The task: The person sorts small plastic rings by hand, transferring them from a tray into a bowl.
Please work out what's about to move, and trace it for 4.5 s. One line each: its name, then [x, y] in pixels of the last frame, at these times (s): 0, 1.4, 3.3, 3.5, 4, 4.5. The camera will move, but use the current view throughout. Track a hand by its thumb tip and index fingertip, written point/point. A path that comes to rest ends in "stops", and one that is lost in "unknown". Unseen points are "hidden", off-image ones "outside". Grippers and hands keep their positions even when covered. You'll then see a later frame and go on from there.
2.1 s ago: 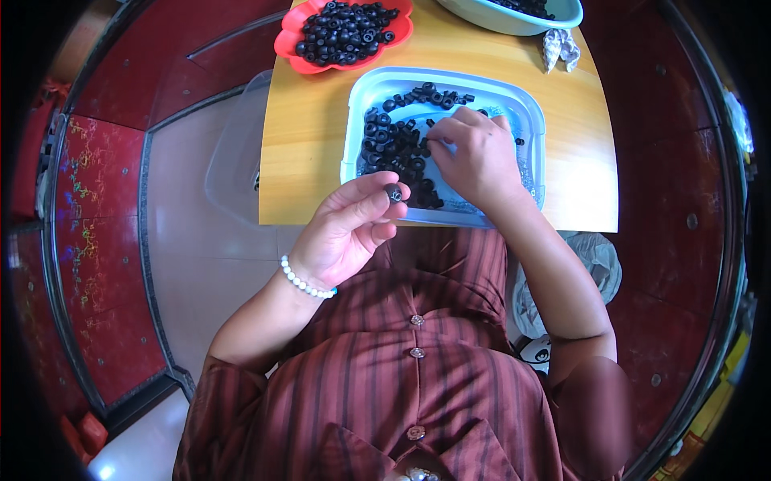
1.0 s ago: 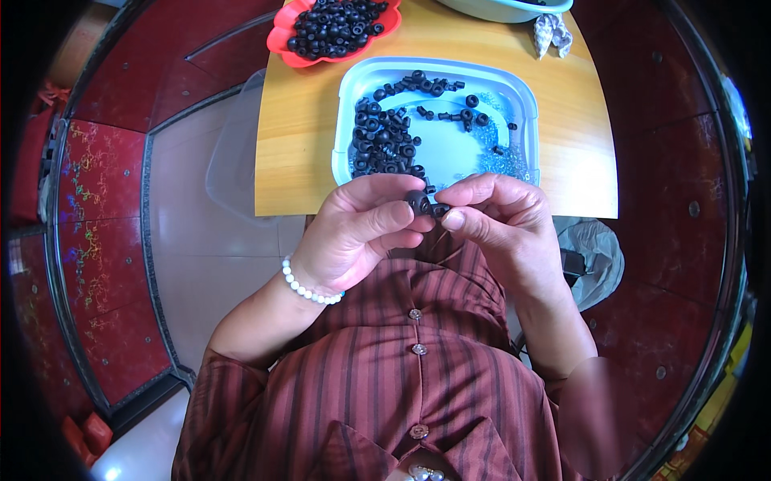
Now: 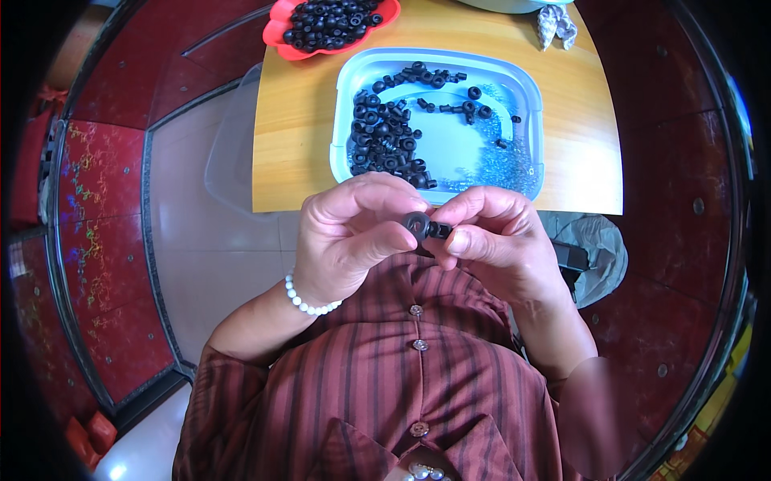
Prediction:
round black plastic housing: [417, 225] [425, 265] hidden hidden hidden hidden
small black plastic plunger: [440, 230] [443, 272] hidden hidden hidden hidden
round black plastic housing: hidden hidden [448, 121] [441, 147] [448, 174] [435, 165]
small metal spring: hidden hidden hidden [476, 149] [465, 167] [470, 159]
left hand: [414, 244]/[417, 207] [411, 287]/[429, 246] [451, 125]/[455, 106] [444, 157]/[452, 134] [440, 181]/[451, 152] [434, 174]/[441, 147]
right hand: [459, 236]/[445, 213] [450, 276]/[429, 245] [483, 158]/[483, 151] [487, 151]/[480, 138] [481, 162]/[471, 151] [484, 158]/[478, 147]

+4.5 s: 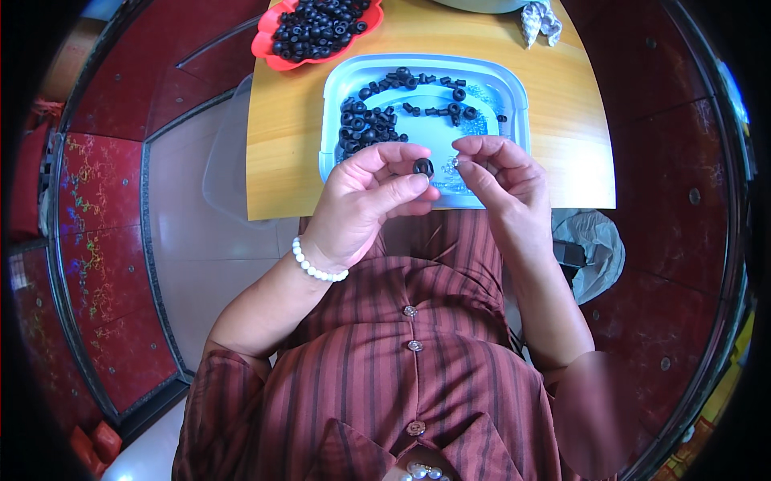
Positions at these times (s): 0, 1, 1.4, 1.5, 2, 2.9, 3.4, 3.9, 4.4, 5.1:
round black plastic housing: [423, 168] [374, 152] [404, 165] [412, 164] [408, 157] [410, 169] [411, 175] [417, 202] [415, 228] [364, 167]
small metal spring: [457, 161] [448, 154] [445, 152] [444, 151] [448, 148] [450, 168] [452, 180] [427, 204] [400, 188] [366, 169]
left hand: [422, 177]/[428, 150] [367, 160]/[377, 132] [399, 169]/[409, 146] [408, 169]/[417, 145] [407, 164]/[416, 139] [436, 147]/[442, 147] [397, 171]/[418, 152] [404, 200]/[417, 178] [401, 229]/[414, 212] [346, 174]/[363, 142]
right hand: [470, 159]/[464, 149] [454, 152]/[452, 151] [456, 154]/[458, 144] [458, 152]/[462, 145] [460, 143]/[464, 148] [469, 166]/[475, 163] [463, 185]/[468, 175] [444, 207]/[450, 204] [422, 245]/[434, 218] [436, 126]/[434, 122]

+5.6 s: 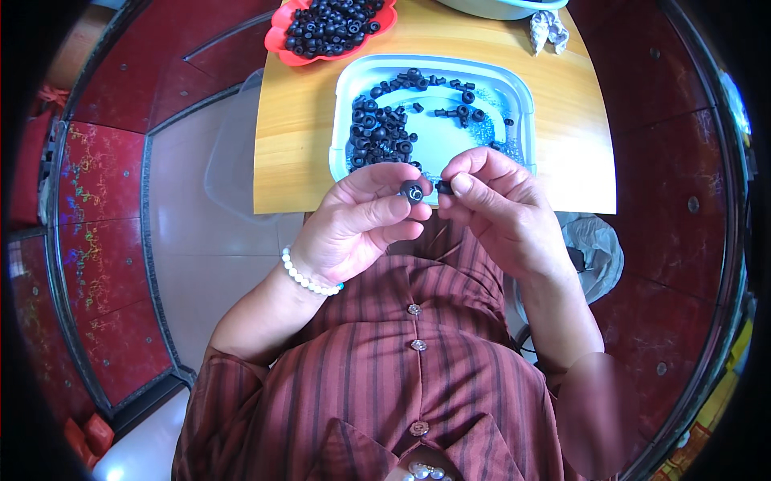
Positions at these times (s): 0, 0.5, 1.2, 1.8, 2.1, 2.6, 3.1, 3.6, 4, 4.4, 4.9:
round black plastic housing: [412, 192] [413, 189] [415, 194] [416, 197] [421, 215] [423, 239] [291, 10] hidden hidden hidden hidden
small black plastic plunger: [443, 186] [445, 187] [433, 197] [433, 200] [438, 216] hidden hidden hidden hidden hidden hidden
round black plastic housing: hidden hidden hidden hidden hidden hidden hidden hidden hidden [424, 87] [449, 163]
left hand: [394, 198]/[411, 163] [394, 198]/[411, 159] [398, 202]/[412, 167] [403, 206]/[415, 172] [414, 227]/[422, 195] [426, 259]/[433, 222] [297, 8]/outside [405, 121]/[406, 110] [417, 132]/[423, 117] [423, 93]/[425, 79] [447, 175]/[454, 151]
right hand: [465, 172]/[447, 165] [462, 181]/[448, 172] [451, 188]/[441, 185] [451, 192]/[443, 191] [456, 206]/[438, 200] [445, 230]/[429, 227] [462, 174]/[461, 161] [470, 168]/[472, 170] [471, 163]/[473, 164] [476, 159]/[473, 151] [471, 154]/[467, 148]

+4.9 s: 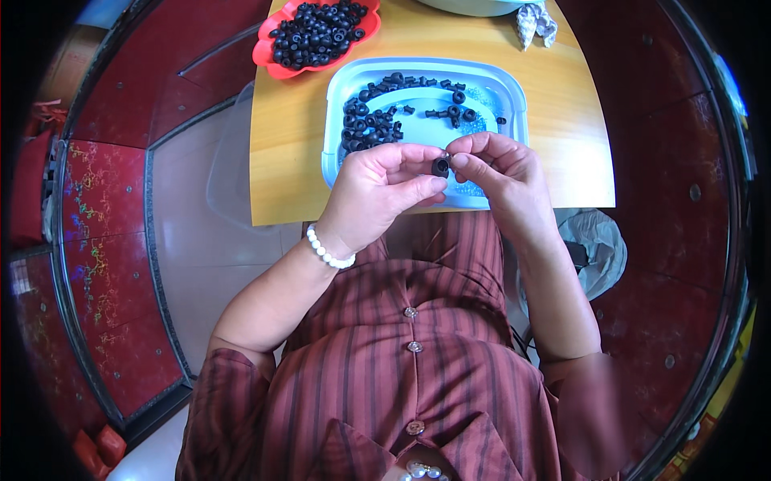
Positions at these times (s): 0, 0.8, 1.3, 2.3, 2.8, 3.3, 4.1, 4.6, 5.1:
round black plastic housing: [440, 167] [426, 228] [358, 188] [394, 185] [408, 188] [408, 191] [414, 203] [419, 224] [417, 208]
small black plastic plunger: hidden [416, 149] [416, 149] [433, 167] [436, 177] [428, 187] [427, 201] [435, 226] hidden
small metal spring: [447, 156] [396, 174] [361, 188] [399, 185] [414, 188] hidden hidden hidden hidden
left hand: [438, 179]/[444, 154] [420, 237]/[431, 211] [354, 204]/[361, 171] [390, 200]/[399, 167] [405, 204]/[409, 167] [405, 209]/[407, 173] [415, 219]/[415, 186] [420, 239]/[422, 210] [419, 222]/[418, 188]
right hand: [461, 157]/[456, 150] [437, 219]/[447, 213] [442, 174]/[438, 163] [442, 163]/[436, 155] [454, 169]/[435, 158] [451, 179]/[439, 175] [440, 191]/[440, 192] [448, 218]/[419, 208] [440, 204]/[414, 197]

